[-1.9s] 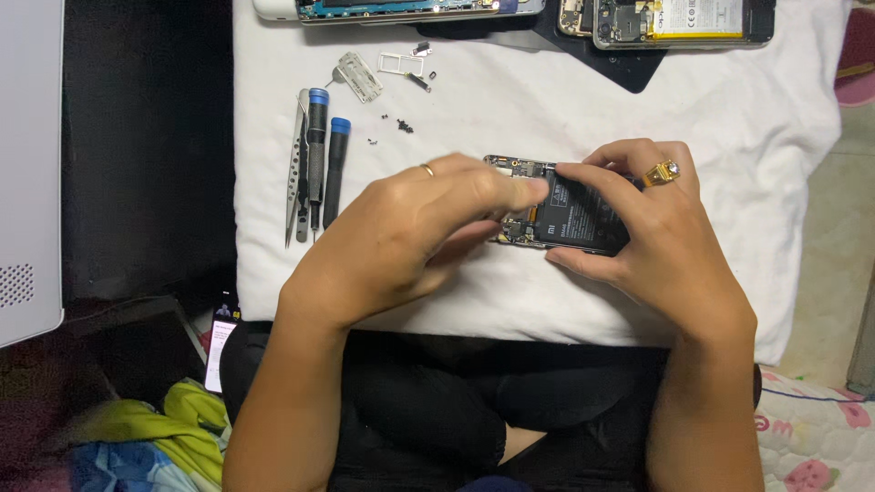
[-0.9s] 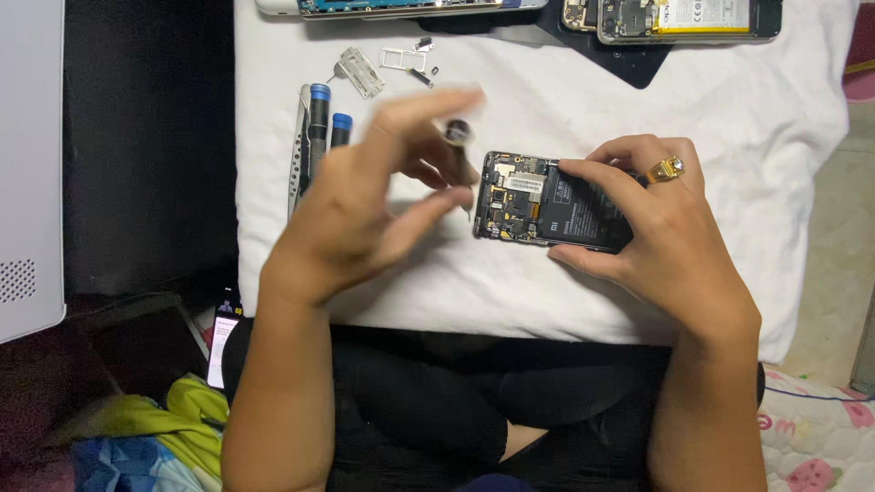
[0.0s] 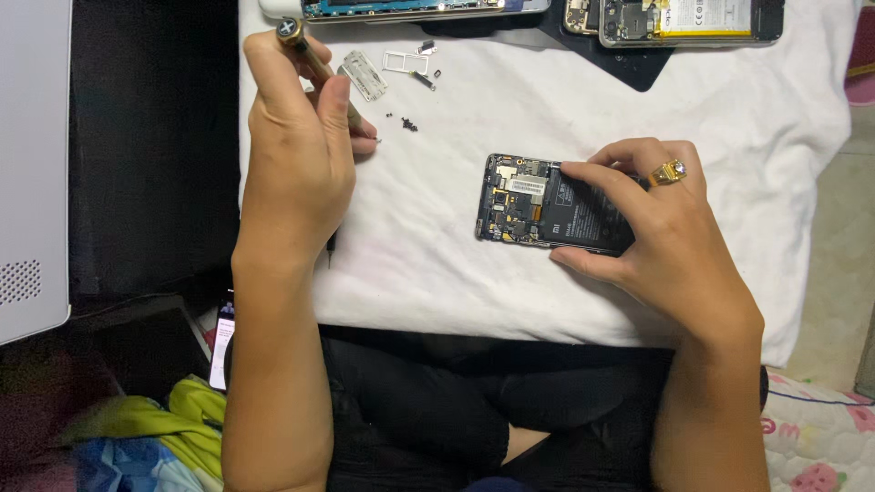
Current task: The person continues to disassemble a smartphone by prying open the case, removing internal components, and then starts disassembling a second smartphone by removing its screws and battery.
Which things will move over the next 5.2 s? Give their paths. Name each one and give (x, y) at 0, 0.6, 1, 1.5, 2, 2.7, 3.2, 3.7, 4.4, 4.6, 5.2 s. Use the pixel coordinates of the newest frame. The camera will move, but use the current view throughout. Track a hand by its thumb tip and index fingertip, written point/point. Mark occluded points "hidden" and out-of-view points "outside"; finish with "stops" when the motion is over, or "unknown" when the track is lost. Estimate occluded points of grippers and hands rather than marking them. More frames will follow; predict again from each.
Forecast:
opened black smartphone with Mi battery: (567, 205) (568, 206) (568, 205) (567, 205) (567, 206) (567, 205) (567, 205) (562, 206) (552, 211) stops
bronze precision screwdriver: (328, 79) (433, 146) (478, 176) (477, 173) (451, 184) (320, 59) (295, 60) (411, 111) (485, 143) (495, 146) hidden
black plastic cover strip: (485, 197) (485, 197) (486, 197) (486, 197) (472, 181) (387, 55) (377, 61) stops
left hand: (335, 82)/(319, 67) (492, 261)/(507, 157) (489, 254)/(495, 160) (488, 248)/(491, 162) (464, 224)/(423, 203) (345, 80)/(319, 94) (305, 48)/(331, 54) (434, 117)/(430, 102) (496, 165)/(487, 105) (498, 163)/(511, 106) (512, 158)/(545, 112)
right hand: (560, 260)/(567, 175) (557, 259)/(565, 173) (558, 260)/(566, 172) (559, 261)/(566, 174) (560, 261)/(567, 174) (558, 257)/(566, 175) (562, 257)/(565, 175) (556, 255)/(564, 180) (541, 263)/(556, 190) stops

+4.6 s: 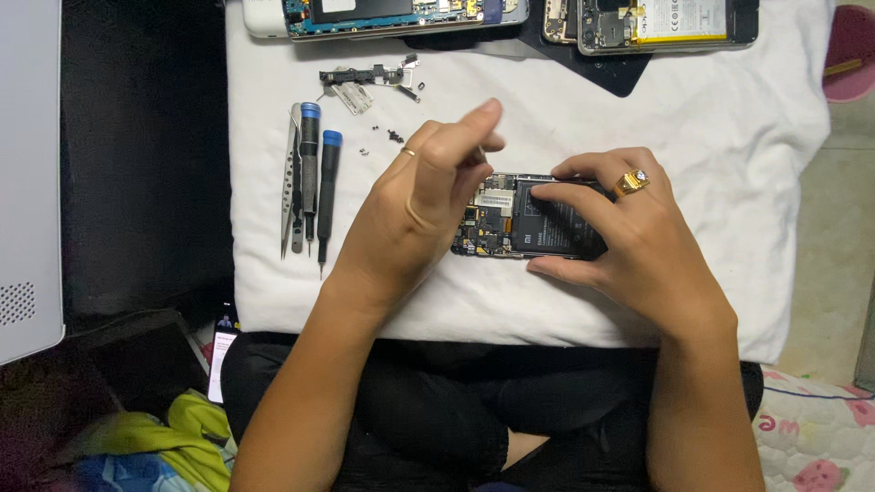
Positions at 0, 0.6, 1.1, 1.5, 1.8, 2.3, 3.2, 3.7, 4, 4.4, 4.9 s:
bronze precision screwdriver: (477, 156) hidden hidden hidden hidden (490, 155) (489, 153) (494, 161) hidden hidden hidden
left hand: (482, 172)/(490, 117) (495, 167)/(523, 123) (504, 163)/(519, 115) (505, 165)/(514, 121) (505, 171)/(522, 133) (483, 171)/(508, 117) (486, 167)/(504, 113) (484, 169)/(514, 127) (485, 170)/(519, 132) (492, 171)/(513, 117) (488, 165)/(527, 125)

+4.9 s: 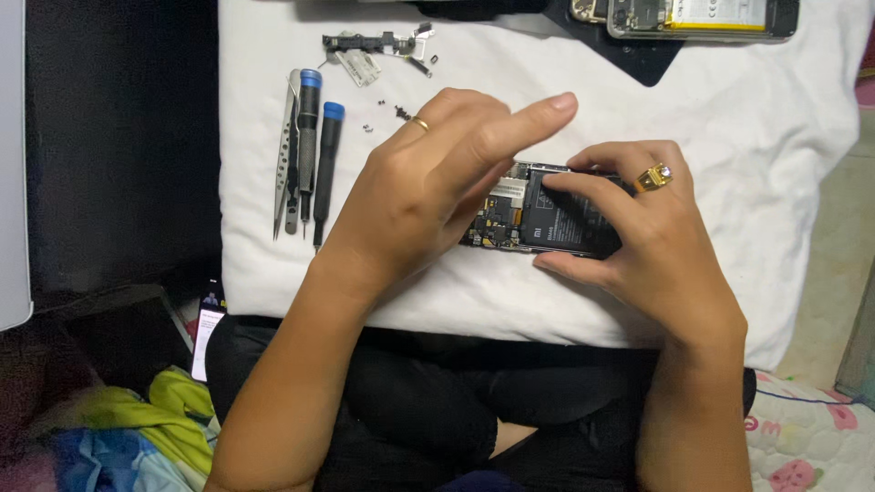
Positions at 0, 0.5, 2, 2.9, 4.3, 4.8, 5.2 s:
bronze precision screwdriver: hidden (499, 136) (327, 58) (332, 62) (480, 151) (508, 198) hidden
left hand: (510, 156)/(561, 114) (496, 158)/(525, 80) (343, 75)/(327, 62) (345, 72)/(332, 59) (496, 186)/(479, 107) (520, 224)/(523, 167) (537, 234)/(549, 188)
right hand: (537, 263)/(550, 182) (538, 262)/(552, 185) (540, 264)/(552, 187) (543, 265)/(552, 188) (537, 259)/(558, 185) (540, 250)/(568, 190) (541, 247)/(565, 190)

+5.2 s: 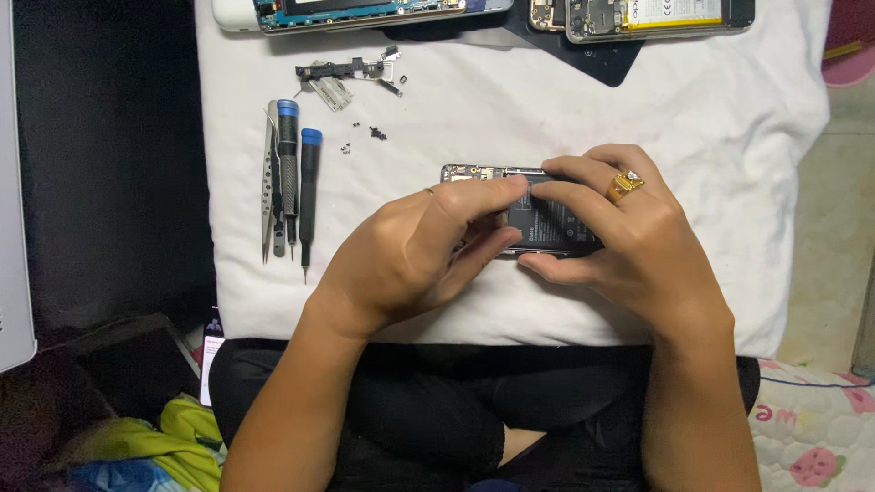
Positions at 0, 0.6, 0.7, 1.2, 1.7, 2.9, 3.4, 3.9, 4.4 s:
bronze precision screwdriver: hidden hidden hidden hidden (522, 218) hidden hidden (509, 213) (296, 86)
left hand: (512, 237)/(513, 192) (510, 246)/(562, 236) (521, 255)/(571, 248) (495, 245)/(553, 239) (520, 237)/(548, 230) (492, 231)/(556, 220) (502, 232)/(560, 218) (497, 242)/(530, 185) (312, 103)/(294, 88)

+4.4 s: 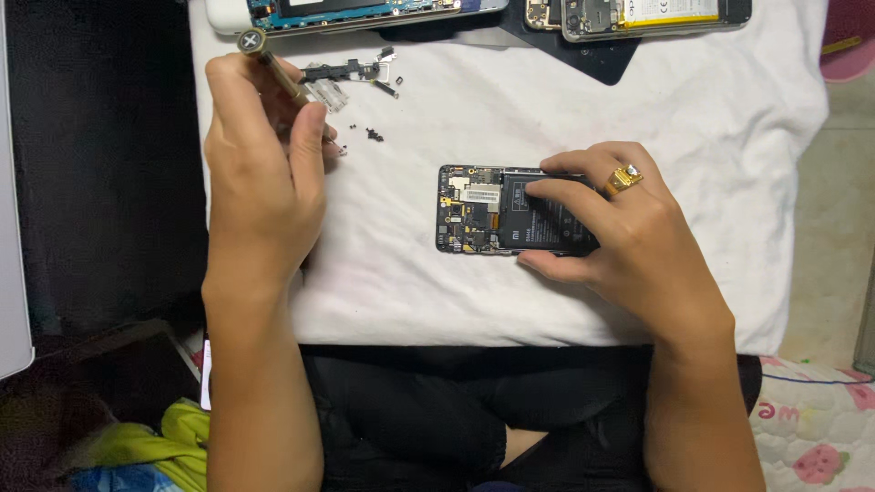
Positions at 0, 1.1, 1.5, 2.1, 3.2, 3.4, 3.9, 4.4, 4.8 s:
bronze precision screwdriver: (290, 89) (352, 118) (357, 122) (371, 127) (311, 106) (360, 120) (444, 183) (447, 178) (451, 183)
left hand: (306, 106)/(288, 91) (380, 138)/(348, 110) (382, 138)/(354, 113) (396, 146)/(370, 118) (338, 134)/(312, 96) (386, 153)/(371, 112) (450, 222)/(450, 147) (455, 211)/(444, 146) (457, 210)/(458, 152)
right hand: (524, 251)/(540, 193) (524, 264)/(522, 183) (521, 266)/(523, 183) (519, 264)/(522, 188) (522, 264)/(521, 184) (513, 267)/(512, 193) (511, 254)/(523, 193) (513, 242)/(526, 176) (513, 244)/(526, 179)

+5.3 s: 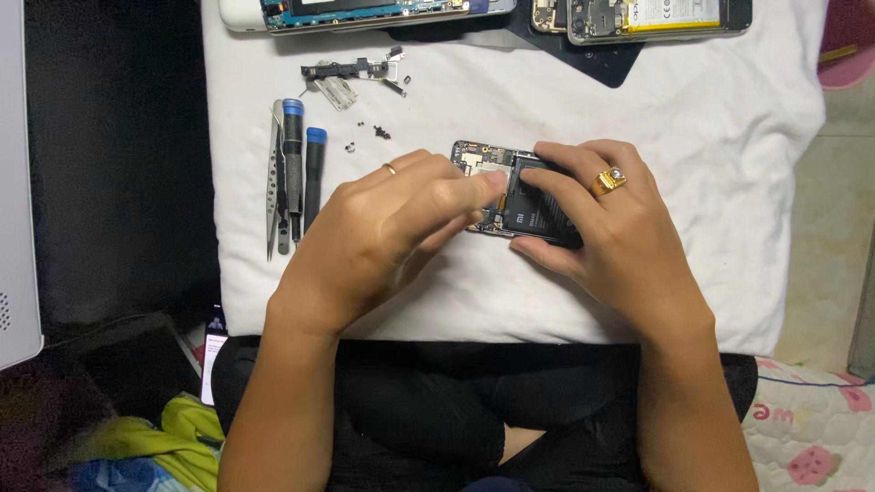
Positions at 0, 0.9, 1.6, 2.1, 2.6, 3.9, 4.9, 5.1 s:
bronze precision screwdriver: hidden hidden hidden hidden hidden (302, 99) (456, 184) hidden
left hand: (464, 210)/(498, 184) (473, 210)/(493, 181) (455, 206)/(493, 165) (478, 210)/(492, 164) (468, 209)/(485, 164) (333, 109)/(305, 91) (468, 216)/(467, 151) (473, 220)/(479, 164)
right hand: (515, 243)/(532, 178) (515, 242)/(531, 177) (511, 249)/(525, 155) stops

